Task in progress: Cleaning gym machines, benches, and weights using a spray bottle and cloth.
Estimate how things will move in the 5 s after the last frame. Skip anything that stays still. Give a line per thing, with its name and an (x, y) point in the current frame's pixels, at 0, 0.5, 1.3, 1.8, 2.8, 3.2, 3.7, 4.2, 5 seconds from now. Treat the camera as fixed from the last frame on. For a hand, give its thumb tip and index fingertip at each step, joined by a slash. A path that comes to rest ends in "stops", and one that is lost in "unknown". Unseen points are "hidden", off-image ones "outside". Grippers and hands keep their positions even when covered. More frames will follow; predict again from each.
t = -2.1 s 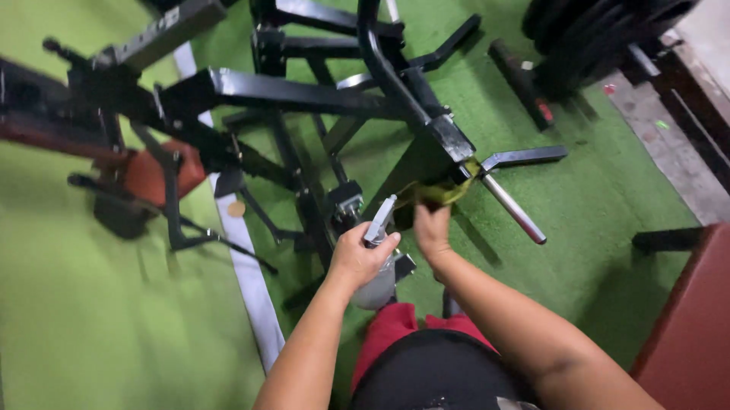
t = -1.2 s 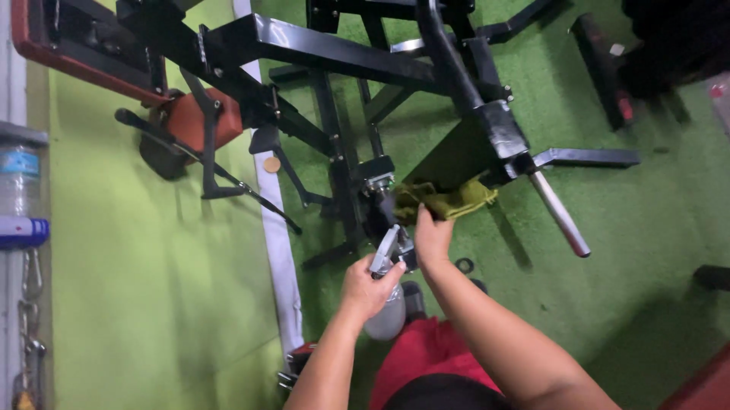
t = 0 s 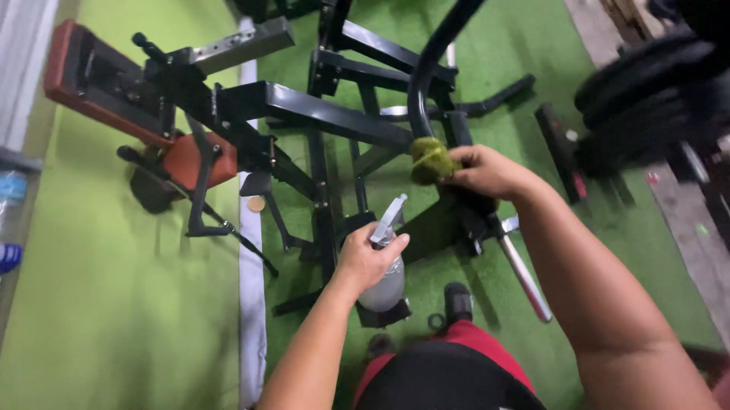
translucent spray bottle with grey trigger: (382, 266) (418, 220) (426, 212) (417, 232) (393, 294) (405, 313) (446, 313) (480, 312) (462, 318)
olive green cloth: (432, 161) outside (511, 35) (440, 125) (408, 103) (455, 193) (452, 271) (447, 272) (407, 220)
left hand: (405, 240)/(392, 243) (434, 186)/(419, 196) (438, 174)/(420, 184) (428, 193)/(410, 202) (410, 261)/(395, 265) (425, 288)/(410, 287) (456, 288)/(445, 290) (472, 293)/(468, 296) (458, 303)/(452, 303)
right hand: (444, 180)/(433, 173) (462, 49)/outside (509, 52)/(517, 5) (440, 131)/(424, 126) (437, 121)/(411, 122) (504, 196)/(477, 194) (459, 250)/(443, 230) (449, 269)/(430, 257) (425, 244)/(409, 228)

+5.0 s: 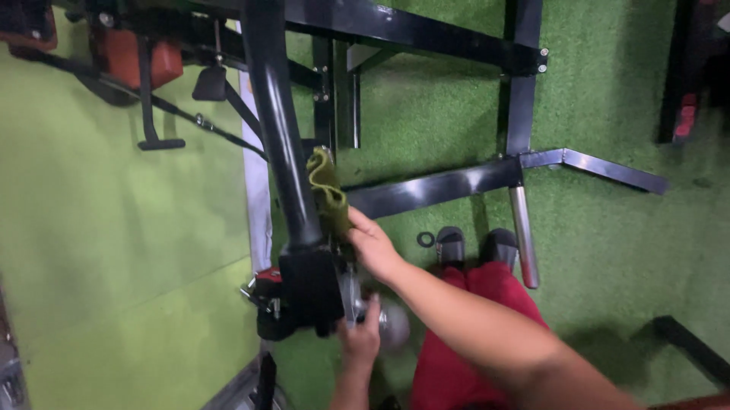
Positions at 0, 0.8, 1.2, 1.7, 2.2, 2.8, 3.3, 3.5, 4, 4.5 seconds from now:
translucent spray bottle with grey trigger: (374, 318) (364, 287) (367, 292) (370, 297) (377, 287) (413, 254) (439, 243) (447, 239) (465, 243) (473, 249)
olive green cloth: (328, 197) (358, 199) (365, 196) (358, 188) (359, 187) (466, 169) (512, 158) (463, 173) (533, 175) (527, 177)
left hand: (377, 300)/(372, 296) (369, 267)/(346, 266) (372, 273)/(353, 268) (370, 284)/(368, 279) (380, 271)/(377, 270) (420, 237)/(417, 238) (447, 228)/(442, 229) (455, 226)/(449, 227) (477, 232)/(470, 232) (486, 240)/(479, 241)
right hand: (344, 234)/(329, 209) (369, 233)/(360, 212) (368, 236)/(353, 208) (372, 210)/(363, 189) (366, 214)/(358, 191) (453, 192)/(452, 177) (498, 179)/(509, 160) (465, 198)/(468, 178) (525, 192)/(540, 182) (513, 198)/(538, 174)

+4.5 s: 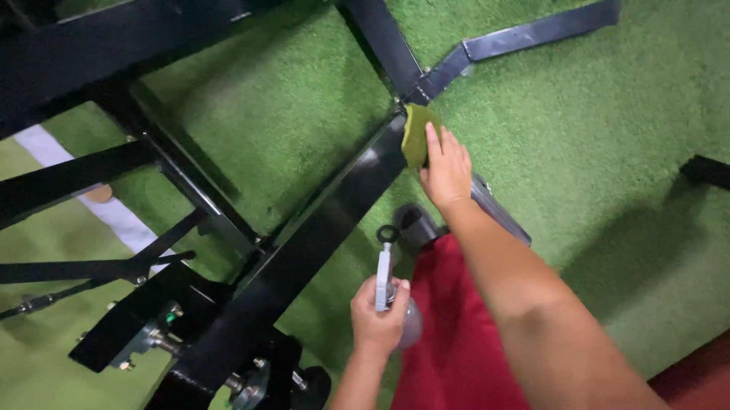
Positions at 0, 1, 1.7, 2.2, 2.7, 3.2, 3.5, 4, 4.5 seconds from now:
translucent spray bottle with grey trigger: (396, 307) (433, 287) (440, 295) (412, 289) (386, 299) (510, 354) outside hidden hidden
olive green cloth: (419, 134) (479, 178) (509, 227) (388, 126) (434, 118) (571, 231) outside outside hidden
left hand: (406, 282)/(399, 286) (442, 264)/(434, 265) (451, 271)/(443, 272) (418, 267)/(411, 269) (389, 277)/(386, 277) (516, 315)/(503, 313) outside unknown
right hand: (421, 170)/(428, 124) (463, 189)/(463, 174) (508, 216)/(499, 207) (410, 181)/(401, 137) (423, 121)/(432, 130) (577, 250)/(569, 232) outside unknown

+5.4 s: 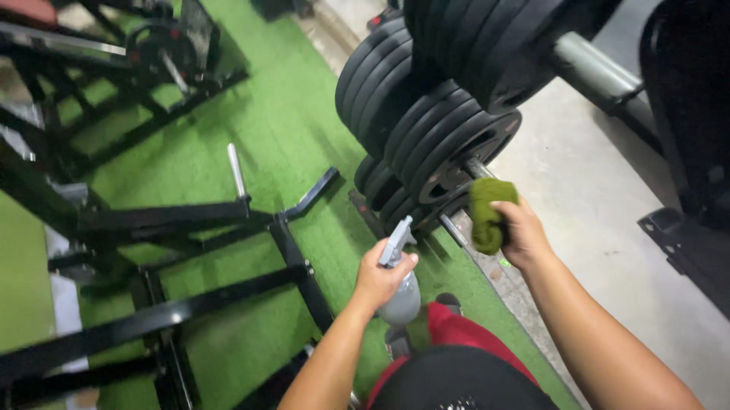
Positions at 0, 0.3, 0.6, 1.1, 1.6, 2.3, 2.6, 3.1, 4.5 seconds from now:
translucent spray bottle with grey trigger: (398, 281) (407, 261) (417, 261) (444, 244) (454, 245) (448, 244) (523, 171) (570, 103) (623, 69)
olive green cloth: (489, 214) (486, 150) hidden hidden hidden (584, 137) outside outside outside
left hand: (414, 258)/(406, 249) (421, 236)/(411, 234) (428, 234)/(415, 227) (455, 220)/(442, 214) (468, 221)/(452, 208) (460, 221)/(446, 200) (544, 147)/(528, 95) (589, 60)/(546, 0) (651, 13)/outside
right hand: (496, 204)/(492, 186) (486, 162)/(497, 136) (496, 126)/(497, 104) (512, 127)/(514, 106) (521, 107)/(518, 92) (603, 128)/(606, 116) outside outside outside

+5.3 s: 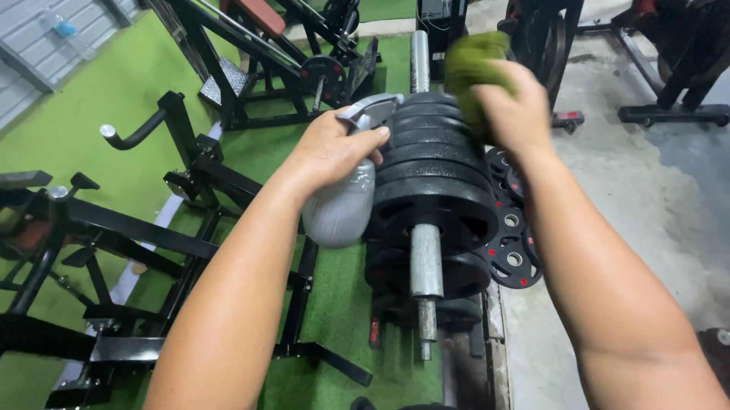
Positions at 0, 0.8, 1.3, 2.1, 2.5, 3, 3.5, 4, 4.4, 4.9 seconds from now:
translucent spray bottle with grey trigger: (344, 183) (366, 180) (345, 196) (351, 275) (317, 288) (269, 299) (259, 297) (259, 294) (272, 300) (296, 307)
olive green cloth: (476, 77) (439, 92) (454, 171) (472, 271) (436, 203) (402, 249) (437, 198) (385, 279) (374, 212) (482, 274)
left hand: (385, 133)/(382, 130) (418, 148)/(394, 142) (385, 166)/(375, 157) (373, 244)/(364, 246) (341, 261)/(332, 261) (295, 278)/(301, 257) (282, 283)/(292, 258) (282, 279)/(292, 251) (295, 284)/(307, 259) (320, 291)/(327, 270)
right hand: (479, 91)/(481, 70) (453, 106)/(450, 85) (473, 172)/(456, 170) (490, 239)/(486, 227) (440, 241)/(438, 235) (387, 253)/(410, 246) (425, 211)/(448, 190) (378, 302)/(374, 272) (367, 251)/(357, 241) (465, 313)/(482, 279)

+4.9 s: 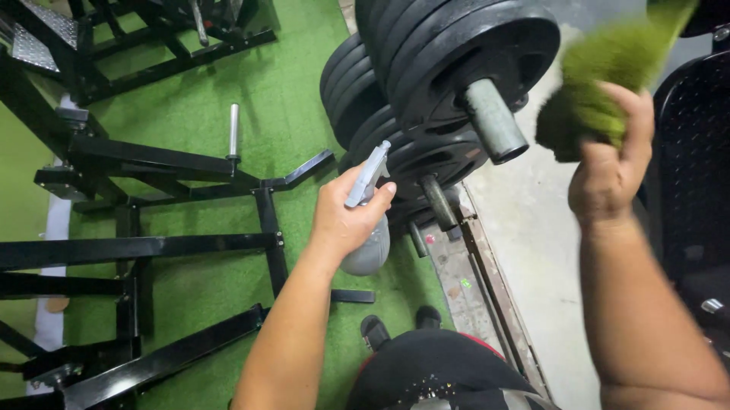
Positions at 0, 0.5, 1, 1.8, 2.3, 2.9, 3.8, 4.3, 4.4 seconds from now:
translucent spray bottle with grey trigger: (366, 219) (384, 218) (397, 221) (377, 224) (390, 265) (401, 259) (347, 295) (223, 304) (194, 303)
olive green cloth: (602, 83) (486, 81) (473, 162) (462, 169) (437, 187) (440, 195) (406, 238) (229, 246) (186, 248)
left hand: (392, 189)/(384, 167) (411, 189)/(401, 161) (425, 194)/(413, 165) (403, 197)/(395, 174) (415, 240)/(410, 222) (421, 230)/(415, 217) (356, 277)/(355, 258) (228, 279)/(226, 270) (198, 280)/(194, 275)
right hand: (587, 133)/(599, 90) (496, 103)/(488, 84) (493, 132)/(479, 144) (481, 207)/(468, 173) (436, 221)/(435, 200) (436, 225)/(426, 213) (400, 232)/(387, 202) (223, 207)/(221, 207) (213, 198)/(216, 197)

